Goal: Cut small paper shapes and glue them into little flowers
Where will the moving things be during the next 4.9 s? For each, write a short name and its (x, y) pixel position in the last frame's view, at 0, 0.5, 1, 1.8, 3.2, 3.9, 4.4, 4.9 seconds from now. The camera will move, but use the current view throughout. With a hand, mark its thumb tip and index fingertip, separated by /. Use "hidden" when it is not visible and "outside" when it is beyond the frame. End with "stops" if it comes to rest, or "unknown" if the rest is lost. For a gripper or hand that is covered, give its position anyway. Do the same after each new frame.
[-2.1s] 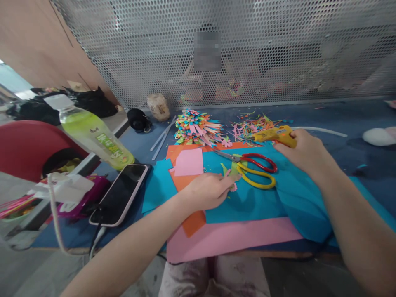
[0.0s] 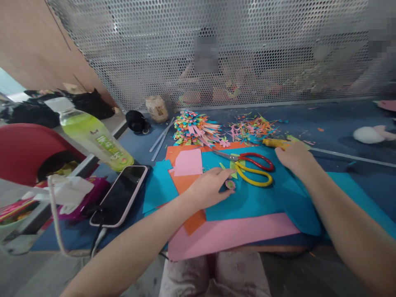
small pink paper flower with green centre: (230, 185) (230, 185) (233, 180) (235, 176) stops
left hand: (233, 191)/(237, 172) (232, 190)/(237, 174) (232, 188)/(239, 170) (233, 178)/(232, 164) (235, 176)/(231, 164) stops

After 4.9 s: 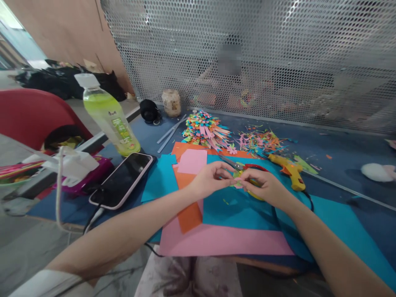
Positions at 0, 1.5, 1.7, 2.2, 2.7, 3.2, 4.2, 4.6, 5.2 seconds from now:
small pink paper flower with green centre: (238, 182) (239, 179) (242, 175) (240, 175) (239, 176) (235, 189) (234, 190) (234, 190) (236, 197)
left hand: (239, 182)/(234, 174) (235, 176)/(233, 168) (226, 173)/(229, 164) (224, 180)/(230, 174) (215, 167)/(221, 161) (222, 176)/(226, 164) (221, 174)/(232, 160) (221, 176)/(229, 163) (222, 183)/(235, 176)
right hand: (240, 182)/(240, 185) (241, 178)/(242, 183) (243, 174)/(244, 179) (241, 174)/(243, 180) (240, 176)/(242, 181) (236, 188)/(238, 192) (237, 190)/(237, 193) (237, 191)/(236, 193) (237, 192)/(237, 196)

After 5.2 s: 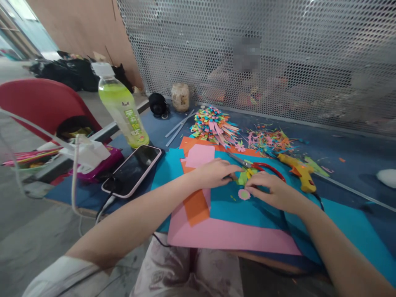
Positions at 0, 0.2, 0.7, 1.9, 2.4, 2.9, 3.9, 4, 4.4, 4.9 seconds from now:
scissors with red and yellow handles: (255, 169) (255, 169) (254, 172) (263, 165) (267, 166) (264, 168) (258, 171) stops
small pink paper flower with green centre: (244, 195) (242, 194) (242, 194) (235, 177) (235, 175) (237, 174) hidden hidden hidden hidden
light green paper piece: (243, 177) (243, 177) (244, 175) (246, 165) (247, 167) (245, 167) (241, 165) stops
left hand: (231, 180)/(244, 174) (232, 179)/(245, 172) (238, 179)/(244, 175) (240, 169)/(243, 158) (240, 163)/(239, 155) (246, 169)/(240, 165) (230, 150)/(233, 149) stops
right hand: (247, 189)/(246, 194) (254, 175)/(251, 176) (261, 181)/(259, 169) (251, 173)/(266, 161) (252, 175)/(267, 162) unknown

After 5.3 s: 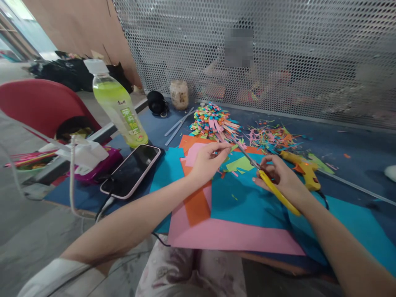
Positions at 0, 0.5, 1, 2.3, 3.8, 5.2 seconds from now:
narrow light green paper strip: (235, 147) (234, 147) (235, 148) (244, 159) (230, 143) (230, 143)
left hand: (230, 149)/(233, 149) (231, 150)/(233, 149) (233, 151)/(234, 149) (247, 164)/(242, 162) (236, 150)/(232, 153) (237, 150)/(233, 154)

